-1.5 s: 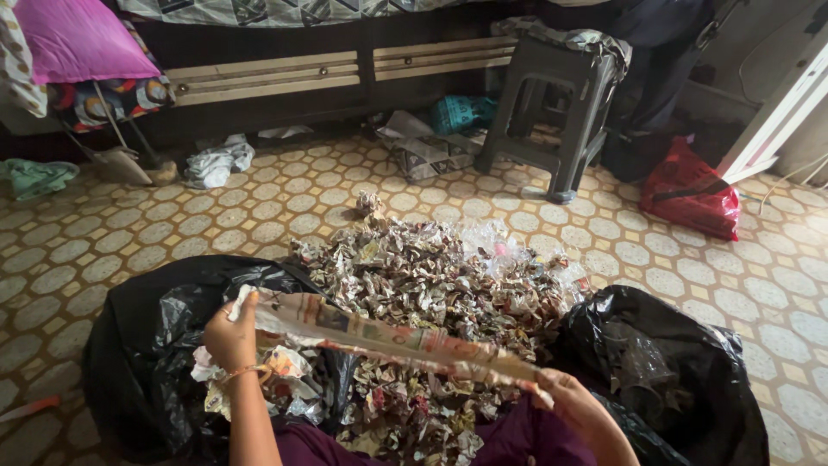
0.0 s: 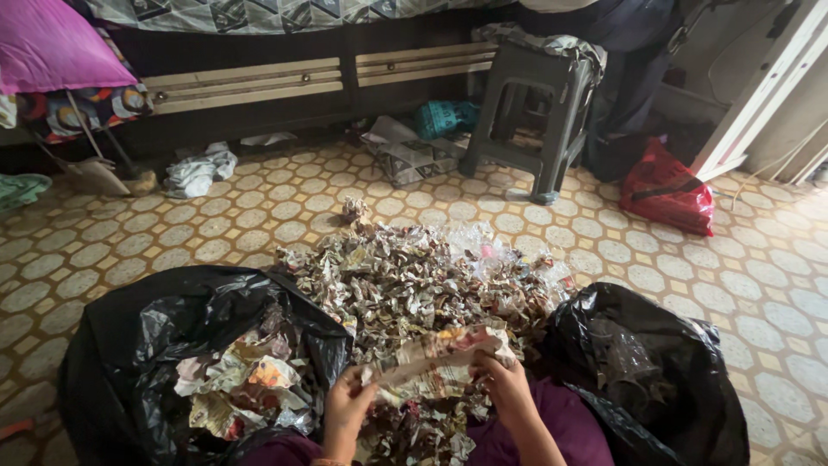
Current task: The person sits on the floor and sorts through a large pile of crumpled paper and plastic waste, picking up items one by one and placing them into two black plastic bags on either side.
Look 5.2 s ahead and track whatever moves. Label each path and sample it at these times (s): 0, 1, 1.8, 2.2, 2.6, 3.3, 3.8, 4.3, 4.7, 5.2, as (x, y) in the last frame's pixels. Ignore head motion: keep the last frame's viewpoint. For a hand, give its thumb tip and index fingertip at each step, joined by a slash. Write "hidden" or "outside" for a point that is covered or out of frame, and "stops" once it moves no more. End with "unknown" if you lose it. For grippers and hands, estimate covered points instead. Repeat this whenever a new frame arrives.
long printed newspaper strip: (435, 362) (411, 388) (254, 356) (244, 338) (240, 353) hidden hidden hidden hidden hidden
yellowish newspaper scrap: hidden hidden hidden hidden hidden hidden hidden hidden (426, 294) (444, 345)
left hand: (376, 381)/(370, 365) (380, 386)/(393, 362) (303, 358)/(277, 335) (273, 332)/(262, 314) (290, 356)/(273, 337) (276, 354)/(275, 361) (301, 361)/(281, 350) (438, 343)/(434, 338) (440, 309)/(434, 300) (438, 344)/(438, 350)
right hand: (482, 358)/(479, 354) (441, 414)/(413, 392) (442, 409)/(435, 395) (405, 391)/(400, 379) (266, 327)/(262, 311) (349, 339)/(341, 309) (503, 323)/(526, 300) (490, 356)/(496, 332) (486, 343)/(493, 321) (476, 350)/(474, 336)

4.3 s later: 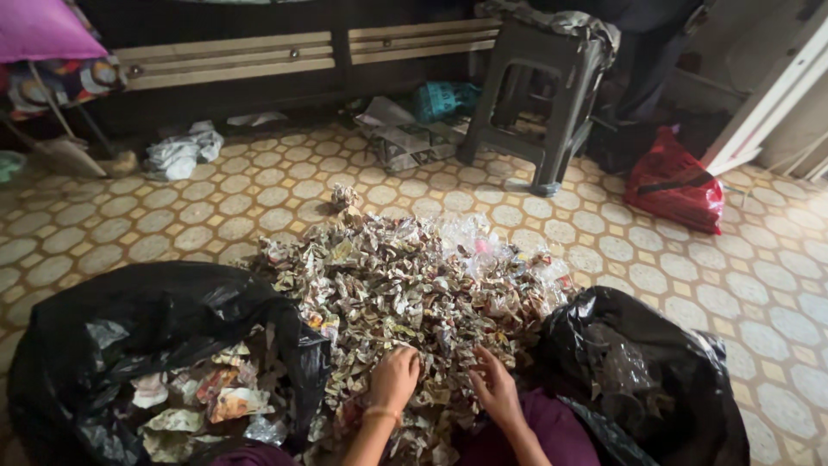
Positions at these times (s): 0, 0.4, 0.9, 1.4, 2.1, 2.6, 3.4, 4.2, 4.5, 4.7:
yellowish newspaper scrap: hidden (410, 299) (425, 358) (436, 387) (417, 414) (410, 407) (398, 406) (403, 434) (406, 411) (403, 408)
left hand: (417, 359)/(413, 352) (422, 317)/(416, 308) (417, 359)/(417, 364) (422, 389)/(422, 390) (409, 391)/(405, 387) (389, 386)/(388, 383) (389, 381)/(384, 383) (374, 390)/(374, 394) (321, 379)/(316, 372) (370, 395)/(338, 359)
right hand: (472, 373)/(480, 347) (469, 358)/(477, 335) (458, 367)/(457, 351) (446, 398)/(446, 385) (430, 401)/(433, 400) (431, 408)/(431, 407) (418, 410)/(416, 411) (444, 414)/(442, 416) (452, 404)/(450, 407) (448, 400)/(446, 404)

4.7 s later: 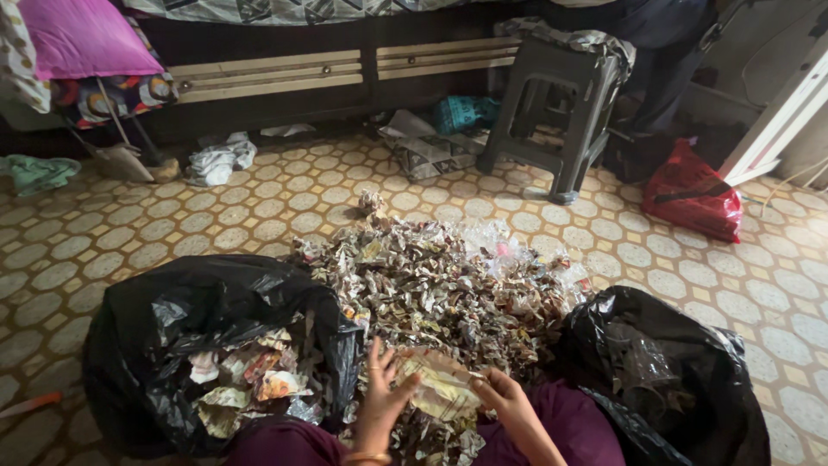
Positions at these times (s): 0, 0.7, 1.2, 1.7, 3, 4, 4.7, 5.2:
yellowish newspaper scrap: (437, 384) (299, 351) (293, 356) (300, 368) (300, 368) (300, 368) (300, 368) hidden
white paper scrap with red circle print: hidden hidden hidden (458, 366) (403, 393) (459, 386) (477, 380) (291, 327)
left hand: (408, 372)/(376, 342) (281, 349)/(258, 348) (319, 357)/(299, 349) (338, 361)/(336, 357) (384, 360)/(385, 360) (437, 385)/(434, 381) (408, 368)/(403, 360) (283, 339)/(252, 336)
right hand: (477, 383)/(474, 387) (474, 387)/(471, 386) (456, 392)/(455, 389) (455, 376)/(459, 374) (413, 419)/(416, 422) (480, 382)/(471, 375) (494, 365)/(487, 365) (478, 367)/(488, 380)

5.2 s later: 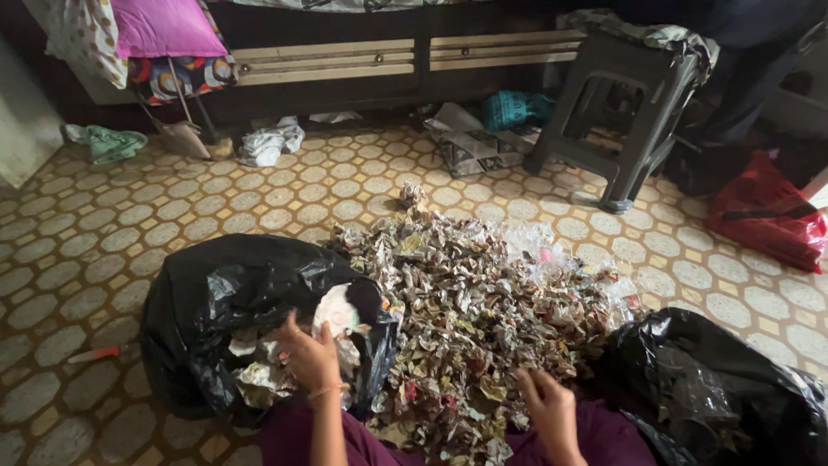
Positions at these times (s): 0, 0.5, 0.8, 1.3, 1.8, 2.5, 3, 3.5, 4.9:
large crumpled whitish paper sheet: hidden hidden hidden (504, 375) (464, 373) (462, 375) (458, 372) (454, 378) (471, 377)
left hand: (327, 324)/(298, 317) (372, 328)/(351, 322) (368, 325)/(360, 314) (453, 367)/(448, 349) (449, 371)/(454, 361) (439, 363)/(440, 377) (446, 367)/(445, 371) (441, 363)/(439, 381) (456, 367)/(461, 365)
right hand: (520, 376)/(529, 390) (484, 386)/(493, 391) (522, 370)/(533, 364) (514, 366)/(520, 356) (487, 371)/(480, 370) (500, 364)/(494, 369) (465, 377)/(463, 380) (457, 388)/(459, 382) (496, 377)/(490, 377)

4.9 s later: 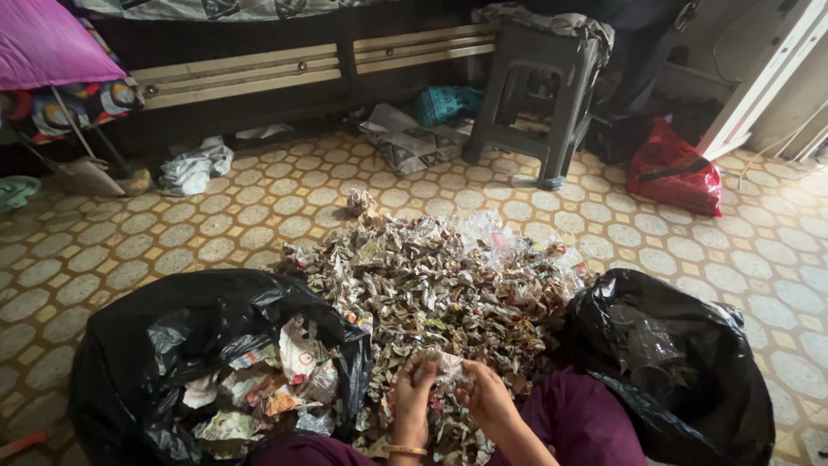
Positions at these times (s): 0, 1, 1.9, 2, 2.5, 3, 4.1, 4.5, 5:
large crumpled whitish paper sheet: (446, 370) (508, 376) (511, 401) (509, 404) (480, 397) (485, 406) (426, 372) (285, 360) (290, 375)
left hand: (431, 364)/(434, 360) (442, 381)/(433, 369) (494, 373)/(488, 376) (473, 362)/(468, 368) (446, 364)/(446, 369) (446, 362)/(436, 346) (376, 365)/(378, 373) (250, 368)/(209, 375) (306, 358)/(284, 354)
right hand: (469, 365)/(464, 365) (529, 345)/(518, 348) (506, 356)/(507, 366) (519, 351)/(519, 360) (477, 374)/(470, 373) (473, 390)/(476, 390) (521, 355)/(511, 356) (526, 352)/(522, 353) (499, 358)/(494, 356)

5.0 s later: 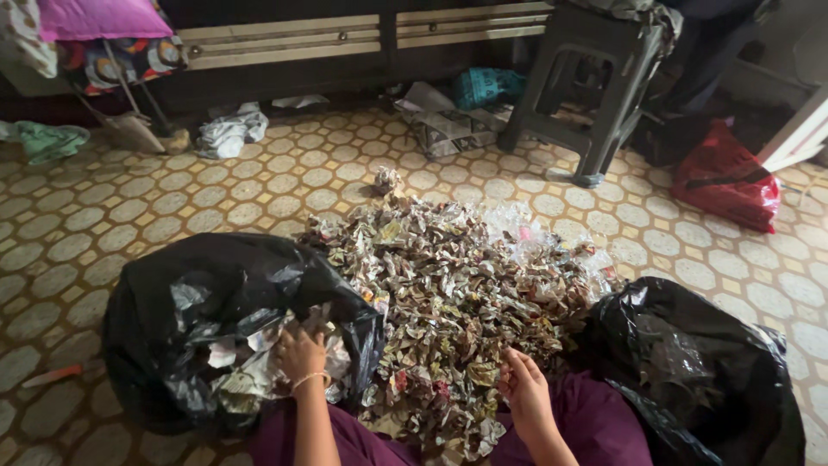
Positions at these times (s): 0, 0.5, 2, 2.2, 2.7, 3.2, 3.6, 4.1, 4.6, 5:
large crumpled whitish paper sheet: (304, 347) (292, 330) (313, 339) stops
small taped paper scrap: hidden (517, 306) (501, 357) (501, 360) (503, 362) (507, 363) (515, 367) (509, 360) (500, 363) (507, 362)
left hand: (321, 332)/(300, 326) (322, 325)/(307, 313) (494, 356)/(490, 355) (489, 356)/(493, 359) (507, 364)/(502, 352) (507, 374)/(500, 369) (513, 384)/(507, 387) (488, 376)/(488, 376) (506, 367)/(490, 345) (504, 375)/(492, 373)
right hand: (513, 356)/(508, 353) (518, 312)/(513, 311) (510, 363)/(516, 353) (513, 366)/(520, 356) (513, 370)/(517, 359) (518, 368)/(525, 354) (517, 364)/(498, 345) (532, 352)/(529, 346) (512, 362)/(505, 357) (509, 367)/(514, 370)

